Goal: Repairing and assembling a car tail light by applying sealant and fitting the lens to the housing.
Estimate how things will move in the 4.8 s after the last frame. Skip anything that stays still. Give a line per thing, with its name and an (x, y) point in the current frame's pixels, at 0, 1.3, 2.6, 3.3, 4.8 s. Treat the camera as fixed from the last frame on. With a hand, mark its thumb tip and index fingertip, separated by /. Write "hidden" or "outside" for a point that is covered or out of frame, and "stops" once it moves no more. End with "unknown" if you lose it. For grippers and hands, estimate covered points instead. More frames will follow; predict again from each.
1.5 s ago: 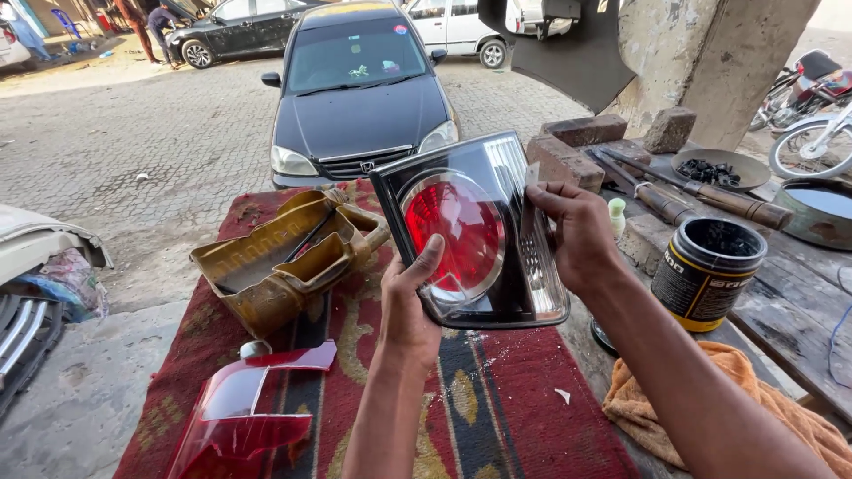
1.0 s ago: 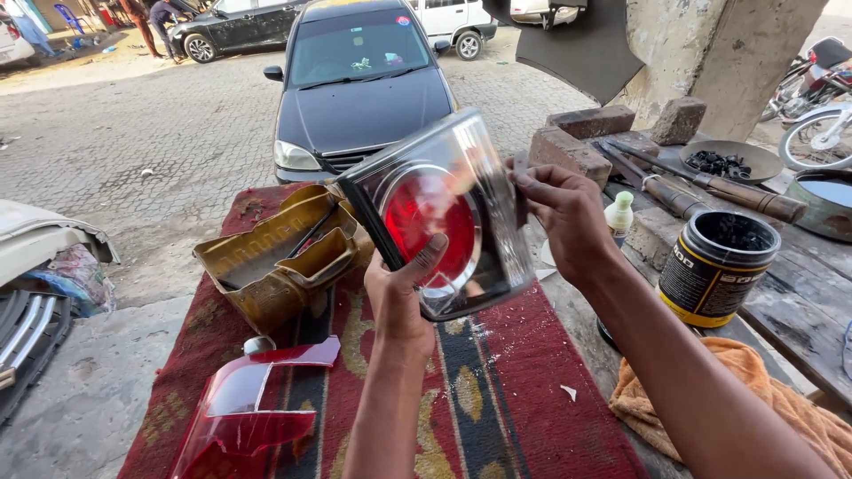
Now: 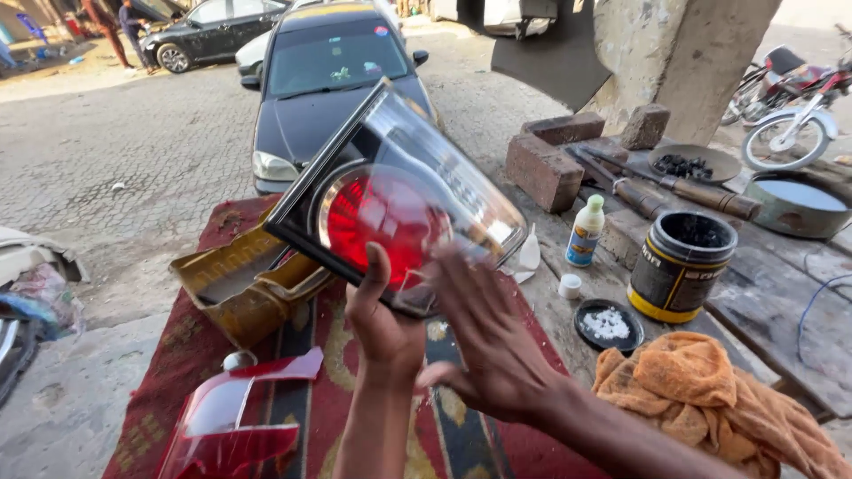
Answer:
car tail light with round red lens: (397, 206) (436, 217) (489, 240) (490, 237) (452, 249)
flat metal scraper blade: (485, 346) (485, 346) (485, 346) (485, 346) (514, 268)
left hand: (377, 250)/(394, 248) (427, 235)/(412, 258) (418, 227)/(355, 178) (339, 239)/(345, 232) (454, 257)/(422, 227)
right hand: (421, 391)/(434, 271) (484, 254)/(494, 262) (497, 225)/(536, 202) (524, 221)/(534, 211) (523, 287)/(516, 276)

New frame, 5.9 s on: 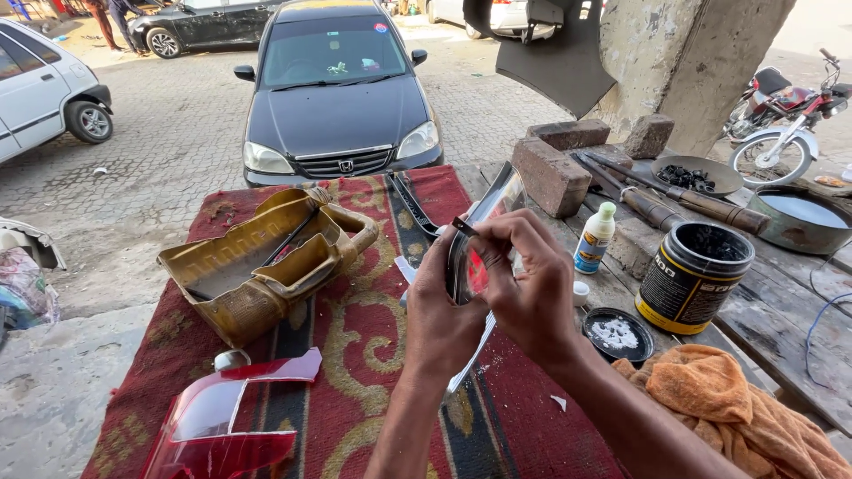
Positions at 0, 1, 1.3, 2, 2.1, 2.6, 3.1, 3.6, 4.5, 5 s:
car tail light with round red lens: (477, 259) (481, 265) (479, 262) (479, 259) (488, 265) (481, 260) (477, 268) (478, 284) (469, 275) (469, 277)
flat metal scraper blade: (467, 230) (486, 231) (479, 238) (470, 243) (495, 228) (480, 237) (468, 244) (479, 222) (466, 209) (466, 218)
left hand: (488, 294)/(468, 219) (489, 303)/(473, 219) (493, 298)/(473, 222) (495, 290)/(474, 219) (493, 301)/(477, 219) (494, 296)/(472, 222) (492, 293)/(467, 225) (486, 284)/(472, 225) (471, 282)/(463, 220) (475, 286)/(469, 222)
right hand: (474, 233)/(474, 236) (489, 234)/(491, 240) (478, 241)/(480, 242) (471, 249)/(473, 251) (491, 231)/(494, 234) (472, 243)/(470, 250) (465, 249)/(467, 256) (472, 226)/(474, 231) (467, 219)/(468, 219) (468, 224)/(464, 225)

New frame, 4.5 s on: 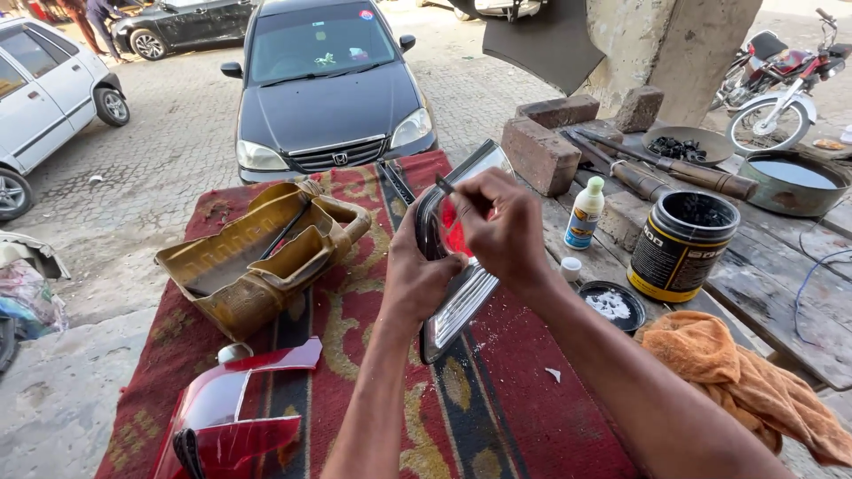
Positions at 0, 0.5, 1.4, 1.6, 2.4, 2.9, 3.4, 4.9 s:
car tail light with round red lens: (457, 253) (457, 254) (463, 248) (468, 247) (482, 247) (484, 242) (493, 239) (482, 226)
flat metal scraper blade: (446, 186) (446, 194) (449, 190) (462, 184) (482, 178) (479, 188) (504, 175) (502, 189)
left hand: (459, 260)/(448, 199) (463, 263)/(454, 201) (466, 271)/(455, 200) (475, 269)/(460, 194) (489, 272)/(475, 191) (490, 270)/(473, 193) (494, 269)/(483, 187) (486, 259)/(465, 180)
right hand: (452, 198)/(452, 197) (452, 203)/(449, 204) (456, 200)/(454, 201) (471, 194)/(467, 193) (495, 186)/(490, 188) (490, 196)/(488, 196) (514, 184)/(511, 187) (507, 202)/(512, 197)

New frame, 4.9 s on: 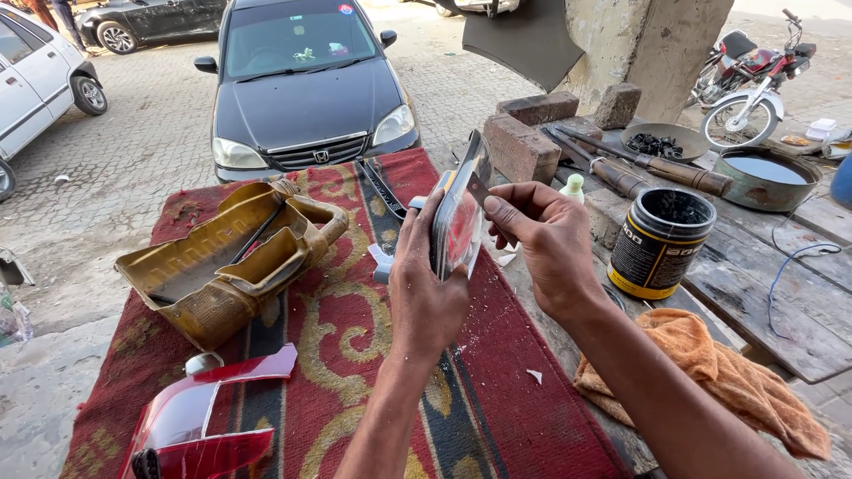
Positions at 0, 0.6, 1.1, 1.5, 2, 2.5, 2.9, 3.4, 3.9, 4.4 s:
car tail light with round red lens: (459, 229) (453, 233) (440, 236) (438, 239) (431, 238) (429, 246) (427, 245) (429, 250) (434, 249) (427, 248)
flat metal scraper blade: (479, 190) (452, 189) (423, 212) (431, 194) (412, 205) (414, 201) (408, 208) (409, 202) (427, 192) (413, 200)
left hand: (464, 263)/(441, 181) (459, 267)/(433, 187) (450, 264)/(427, 195) (449, 262)/(422, 188) (451, 255)/(418, 192) (450, 257)/(419, 193) (444, 254)/(411, 195) (445, 255)/(416, 198) (443, 266)/(414, 194) (436, 260)/(407, 191)
right hand: (484, 203)/(490, 198) (458, 200)/(462, 199) (435, 217)/(437, 224) (439, 202)/(442, 206) (424, 210)/(426, 218) (424, 206)/(424, 212) (418, 212)/(422, 216) (415, 211)/(421, 212) (433, 200)/(440, 202) (417, 212)/(419, 221)

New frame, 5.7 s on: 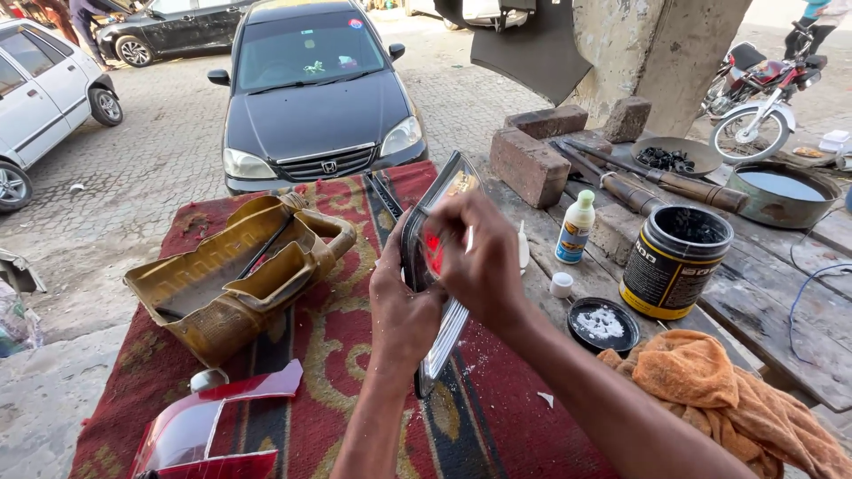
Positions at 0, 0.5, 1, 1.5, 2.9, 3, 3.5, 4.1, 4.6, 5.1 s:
car tail light with round red lens: (439, 263) (435, 264) (434, 269) (442, 271) (438, 270) (443, 270) (448, 264) (448, 267) (456, 261) (428, 264)
flat metal scraper blade: (425, 213) (413, 232) (417, 231) (427, 220) (410, 225) (419, 222) (460, 208) (438, 208) (502, 245) hidden
left hand: (447, 281)/(417, 204) (446, 278)/(415, 211) (446, 285)/(416, 215) (448, 284)/(419, 214) (454, 278)/(432, 222) (453, 287)/(432, 225) (454, 281)/(426, 208) (470, 268)/(429, 209) (457, 258)/(422, 201) (338, 217)/(345, 238)
right hand: (434, 215)/(430, 228) (419, 238)/(422, 248) (423, 238)/(427, 243) (434, 228)/(441, 231) (426, 233)/(427, 236) (433, 230)/(435, 234) (463, 218)/(462, 213) (442, 220)/(439, 210) (501, 213)/(495, 218) (475, 241)/(478, 242)

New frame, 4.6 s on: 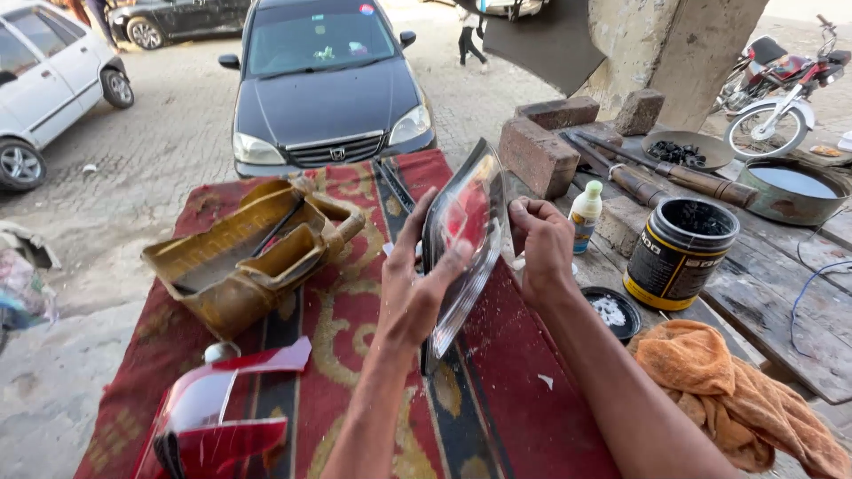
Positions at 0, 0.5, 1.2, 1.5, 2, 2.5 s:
car tail light with round red lens: (463, 246) (434, 250) (434, 253) stops
yellow cut-open plastic tool can: (250, 257) (250, 257) (290, 247) (290, 264) stops
left hand: (464, 242)/(432, 186) (349, 200)/(354, 222) (332, 260)/(333, 265) (306, 265)/(299, 247) (311, 250)/(307, 246) (307, 263)/(324, 253)
right hand: (509, 201)/(503, 206) (482, 228)/(485, 230) (480, 231)/(481, 237) stops

